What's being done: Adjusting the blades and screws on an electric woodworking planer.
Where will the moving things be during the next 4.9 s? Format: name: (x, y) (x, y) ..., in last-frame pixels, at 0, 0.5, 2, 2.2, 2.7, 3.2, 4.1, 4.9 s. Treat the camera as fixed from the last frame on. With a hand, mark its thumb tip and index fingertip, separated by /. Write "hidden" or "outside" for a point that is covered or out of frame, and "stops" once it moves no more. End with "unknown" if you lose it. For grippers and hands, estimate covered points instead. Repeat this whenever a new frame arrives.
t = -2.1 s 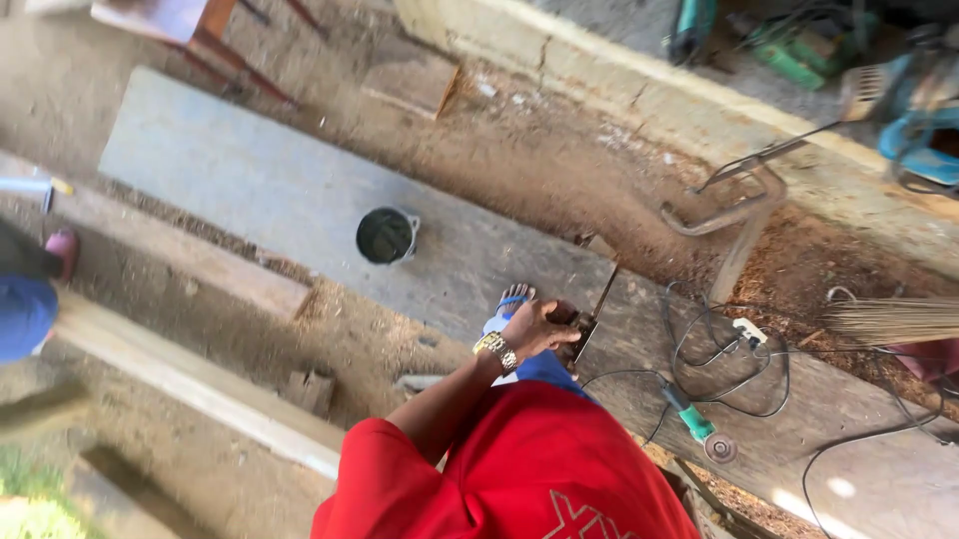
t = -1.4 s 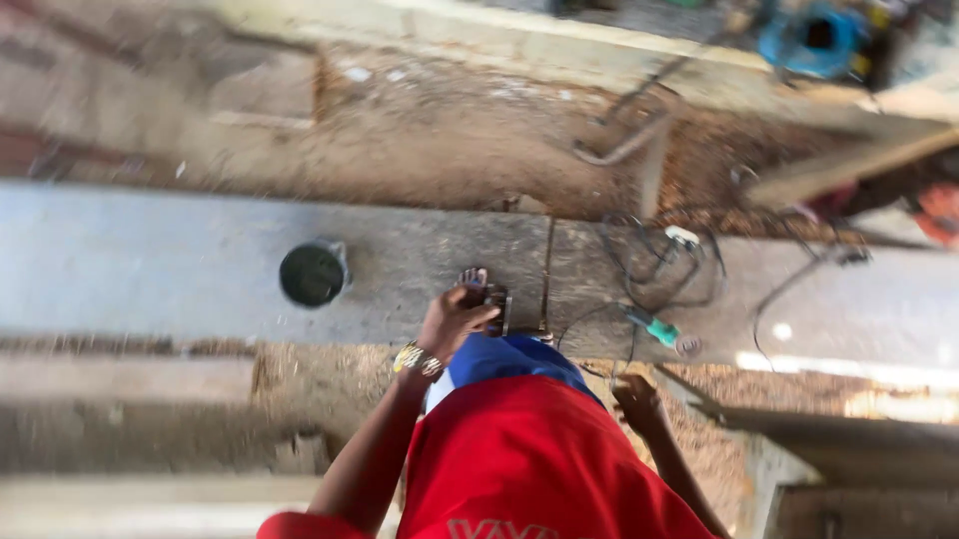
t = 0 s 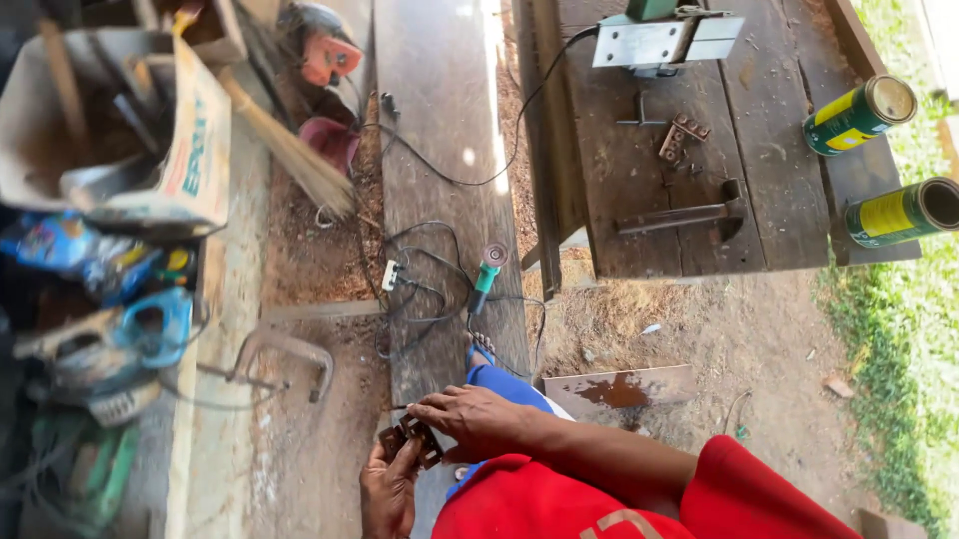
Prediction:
green electric planer: (665, 33) (665, 33) (665, 33) (665, 33) (665, 33) (665, 33) (665, 33) (720, 49)
planer blade with slotted holder: (393, 442) (389, 312) outside outside outside (702, 31) (675, 69) (700, 36)
planer blade with slotted holder: (423, 440) (411, 334) outside (533, 6) (655, 158) (606, 182) (589, 107) (588, 118)
left hand: (413, 440)/(408, 426) (404, 328)/(407, 317) outside outside outside (686, 41)/(690, 45) (663, 76)/(668, 80) (633, 90)/(626, 89)
right hand: (445, 462)/(411, 403) (415, 361)/(414, 299) outside outside/(517, 8) (647, 146)/(645, 159) (597, 163)/(594, 184) (592, 84)/(585, 126) (584, 113)/(588, 125)

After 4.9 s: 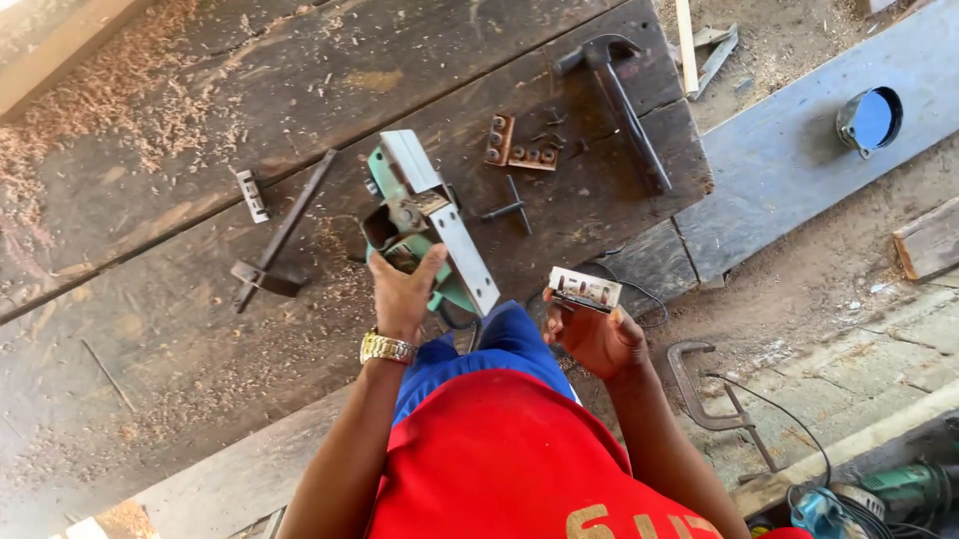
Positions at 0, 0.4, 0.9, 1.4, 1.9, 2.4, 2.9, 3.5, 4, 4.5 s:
green electric planer: (427, 225) (425, 229) (435, 253) (423, 313) (418, 310) (404, 300) (376, 305) (352, 311) stops
planer blade with slotted holder: (584, 289) (625, 279) (585, 306) (523, 330) (463, 325) (431, 315) (419, 312) (432, 304) (429, 314) (420, 314)
left hand: (448, 248)/(400, 239) (435, 254)/(371, 252) (435, 284)/(384, 263) (385, 345)/(388, 308) (386, 343)/(391, 295) (378, 337)/(387, 292) (368, 328)/(342, 313) (389, 324)/(373, 304) (393, 336)/(389, 325) (406, 346)/(405, 337)
right hand: (620, 310)/(565, 276) (666, 296)/(592, 271) (594, 340)/(587, 287) (510, 360)/(542, 315) (454, 356)/(487, 316) (423, 346)/(445, 307) (411, 338)/(430, 303) (424, 332)/(449, 299) (424, 340)/(447, 303) (417, 352)/(435, 309)

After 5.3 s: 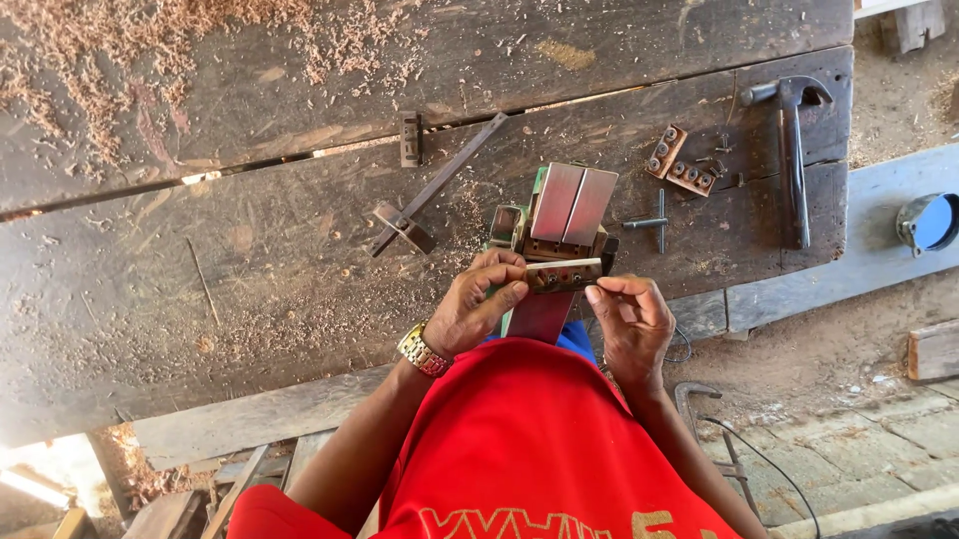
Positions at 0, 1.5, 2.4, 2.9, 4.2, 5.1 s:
left hand: (522, 286)/(529, 278) (523, 268)/(523, 264) (527, 262)/(516, 263) (526, 269)/(520, 263) (523, 279)/(524, 255) (522, 286)/(525, 258)
right hand: (593, 292)/(604, 285) (579, 286)/(590, 278) (582, 281)/(583, 283) (583, 279)/(586, 282) (582, 277)/(591, 269) (580, 289)/(593, 269)

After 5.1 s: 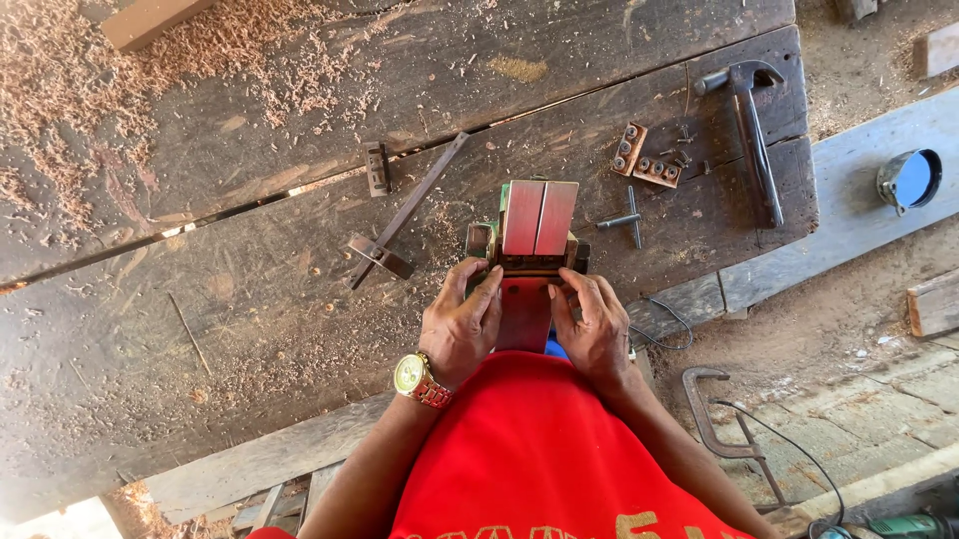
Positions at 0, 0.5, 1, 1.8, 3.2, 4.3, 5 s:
green electric planer: (529, 260) (529, 260) (529, 260) (529, 260) (524, 263) (512, 243) (517, 241)
planer blade with slotted holder: (530, 265) (532, 265) (531, 264) (531, 264) (524, 263) (516, 239) (516, 239)
three-hole blade clamp plate: (628, 150) (628, 150) (628, 150) (628, 150) (628, 150) (621, 146) (607, 203)
left hand: (496, 294)/(496, 266) (498, 294)/(499, 268) (497, 293)/(499, 268) (495, 290)/(497, 268) (477, 274)/(460, 235) (474, 283)/(444, 251) (486, 277)/(446, 241)
right hand: (554, 290)/(564, 269) (555, 291)/(565, 266) (555, 291)/(564, 266) (560, 285)/(562, 267) (563, 283)/(562, 267) (589, 177)/(612, 164) (643, 188)/(627, 188)

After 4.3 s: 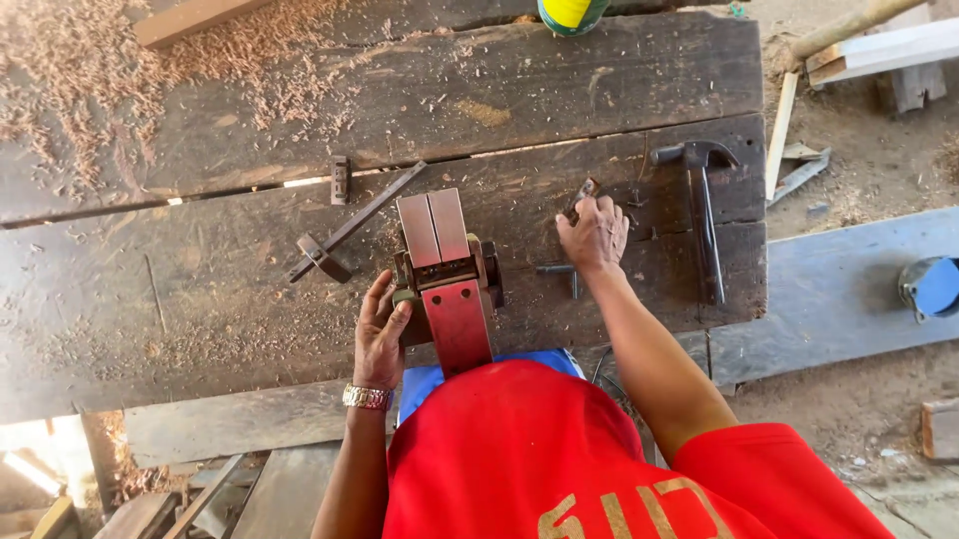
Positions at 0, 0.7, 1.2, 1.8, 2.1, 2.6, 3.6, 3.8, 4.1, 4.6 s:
three-hole blade clamp plate: (580, 199) (517, 256) (431, 303) (425, 290) (425, 283) (428, 279) (433, 283) (434, 280) (434, 276) (441, 270)
left hand: (403, 307)/(388, 272) (414, 304)/(392, 263) (427, 324)/(397, 290) (421, 311)/(410, 297) (420, 307)/(408, 291) (417, 299)/(411, 287) (423, 279)/(411, 250) (424, 279)/(412, 249) stops
right hand: (556, 223)/(580, 213) (565, 246)/(551, 244) (468, 301)/(472, 279) (470, 299)/(479, 296) (469, 289)/(476, 286) (471, 282)/(479, 279) (475, 294)/(459, 273) (477, 296)/(460, 274) (480, 296)/(458, 272) (531, 257)/(533, 253)

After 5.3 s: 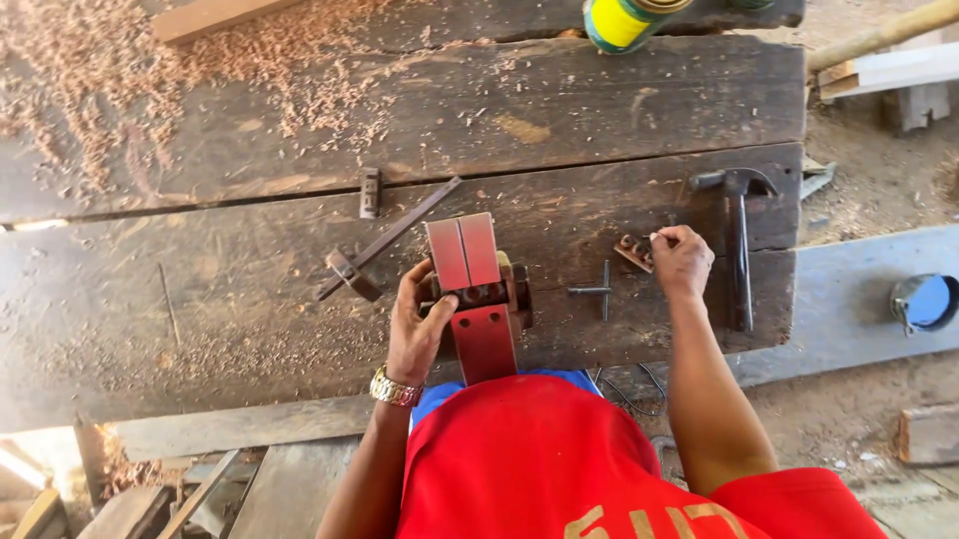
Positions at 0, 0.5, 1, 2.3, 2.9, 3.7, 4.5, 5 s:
small clamp screw: (653, 238) (600, 247) (492, 297) (476, 312) (481, 310) stops
right hand: (654, 233)/(663, 234) (604, 241)/(608, 242) (499, 307)/(495, 294) (484, 314)/(478, 304) (483, 310)/(493, 301) (482, 313)/(487, 302) (486, 322)/(486, 305) (491, 317)/(488, 304)

